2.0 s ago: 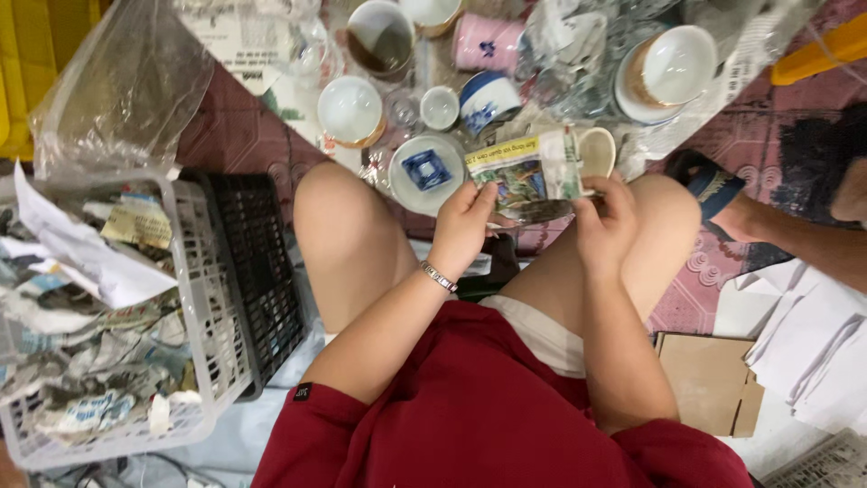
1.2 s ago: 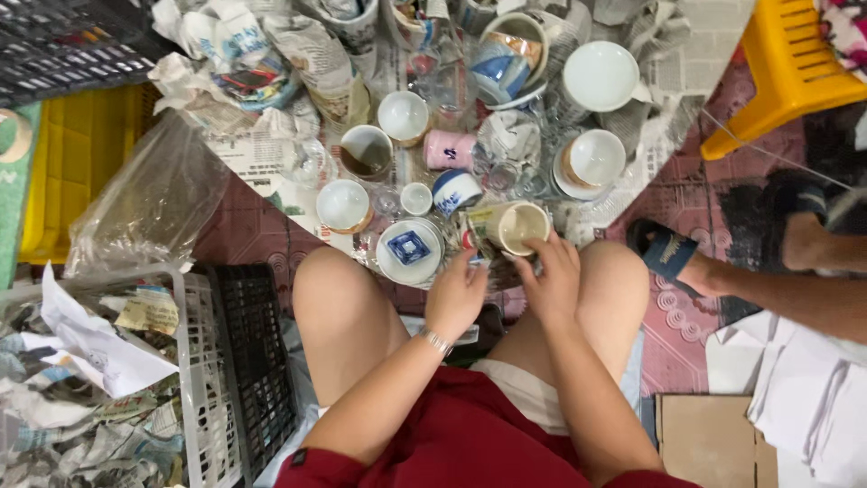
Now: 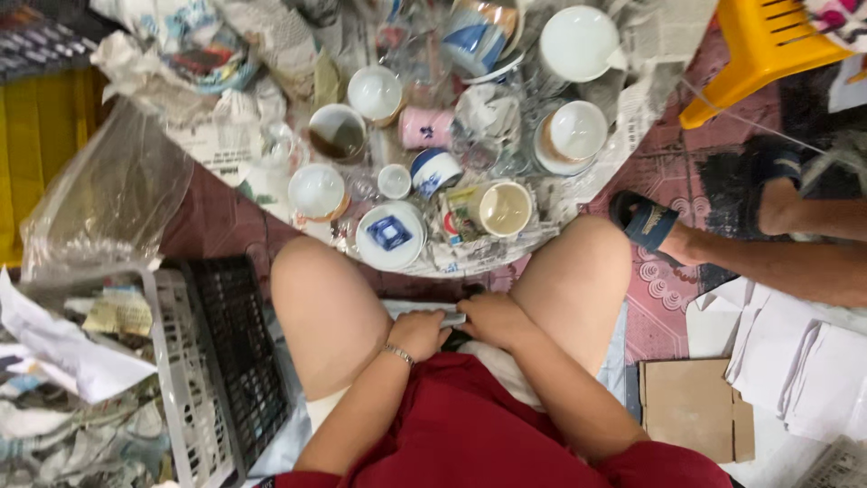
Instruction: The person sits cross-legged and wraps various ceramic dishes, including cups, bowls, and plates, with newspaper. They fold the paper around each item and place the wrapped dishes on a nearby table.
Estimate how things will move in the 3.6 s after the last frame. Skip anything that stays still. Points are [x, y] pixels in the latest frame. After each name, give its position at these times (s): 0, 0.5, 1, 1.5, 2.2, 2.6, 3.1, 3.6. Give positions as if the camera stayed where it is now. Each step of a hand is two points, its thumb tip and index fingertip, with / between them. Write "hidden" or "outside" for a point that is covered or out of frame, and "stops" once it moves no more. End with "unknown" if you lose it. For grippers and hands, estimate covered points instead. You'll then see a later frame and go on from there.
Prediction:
newspaper sheet with blue headline: [183, 19] hidden hidden hidden [110, 43] [322, 252] [394, 298] [407, 313]
small pale grey-green ceramic cup: hidden hidden hidden hidden [137, 28] [348, 252] [399, 311] [414, 329]
left hand: [447, 334]/[438, 326] [397, 315]/[397, 295] [347, 309]/[343, 303] [340, 326]/[332, 324] [356, 316]/[351, 313] [360, 322]/[366, 289] [374, 303]/[406, 298] [385, 306]/[410, 300]
right hand: [462, 330]/[465, 316] [416, 229]/[404, 212] [216, 154]/[190, 127] unknown

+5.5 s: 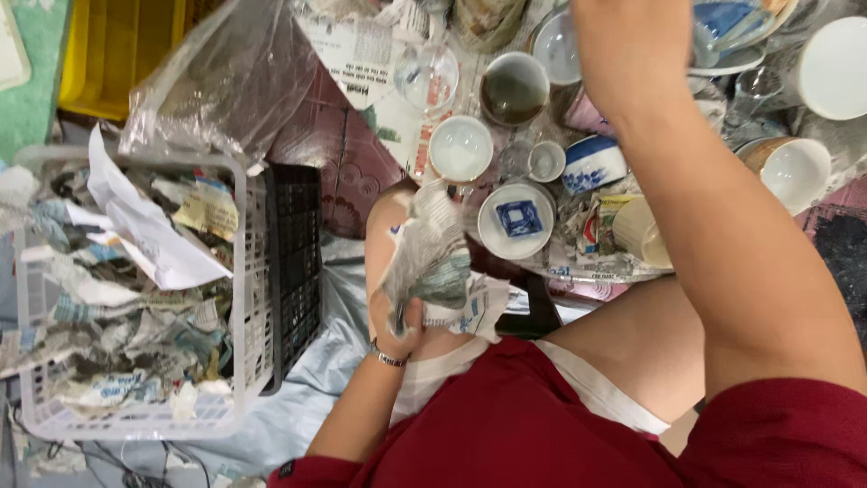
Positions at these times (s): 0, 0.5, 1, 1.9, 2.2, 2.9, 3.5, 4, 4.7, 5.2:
newspaper sheet with blue headline: [436, 271] [403, 297] [390, 333] [390, 314] [377, 316] [411, 308] [418, 310] [416, 308] [417, 304] [423, 321]
left hand: [416, 296]/[408, 274] [396, 326]/[346, 292] [376, 374]/[372, 352] [348, 340]/[314, 325] [426, 350]/[416, 328] [441, 331]/[413, 295] [436, 333]/[415, 294] [436, 330]/[416, 291] [438, 333]/[405, 293] [442, 333]/[397, 297]
right hand: [595, 22]/[590, 9] [462, 349]/[427, 333] [439, 361]/[420, 356] [437, 305]/[453, 311] [431, 305]/[439, 300] [439, 289]/[438, 263] [550, 393]/[548, 364] [525, 394]/[524, 376] [463, 292]/[463, 283] [474, 308]/[457, 298]

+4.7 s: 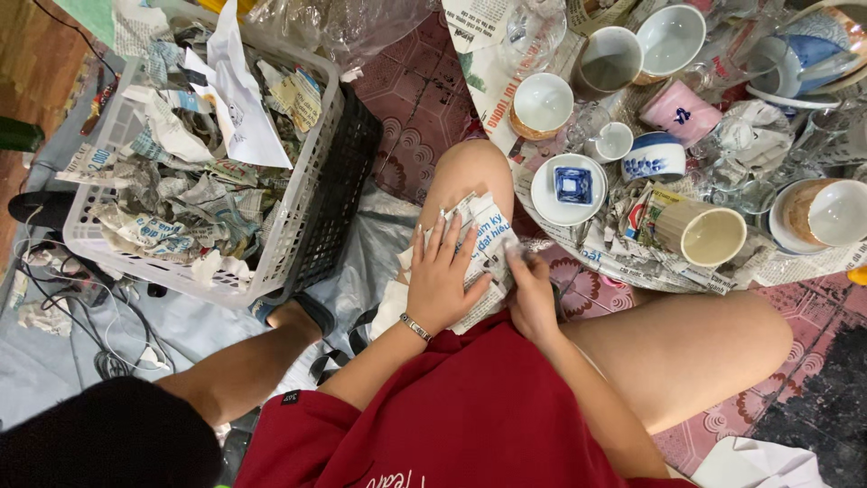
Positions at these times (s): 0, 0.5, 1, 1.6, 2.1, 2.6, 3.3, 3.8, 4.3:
newspaper sheet with blue headline: [471, 251] [476, 264] [463, 269] [473, 292] [472, 294] [470, 295] [472, 290] [477, 279] [479, 277]
left hand: [488, 277]/[472, 228] [489, 281]/[459, 234] [450, 265]/[444, 222] [465, 276]/[471, 245] [471, 294]/[468, 242] [473, 296]/[455, 232] [456, 268]/[453, 260] [438, 244]/[445, 234] [442, 262]/[449, 260]
right hand: [514, 257]/[513, 253] [526, 268]/[516, 250] [505, 297]/[490, 290] [497, 304]/[485, 305] [516, 299]/[505, 276] [491, 288]/[491, 284] [512, 287]/[513, 279] [516, 281]/[516, 275] [519, 281]/[517, 276]

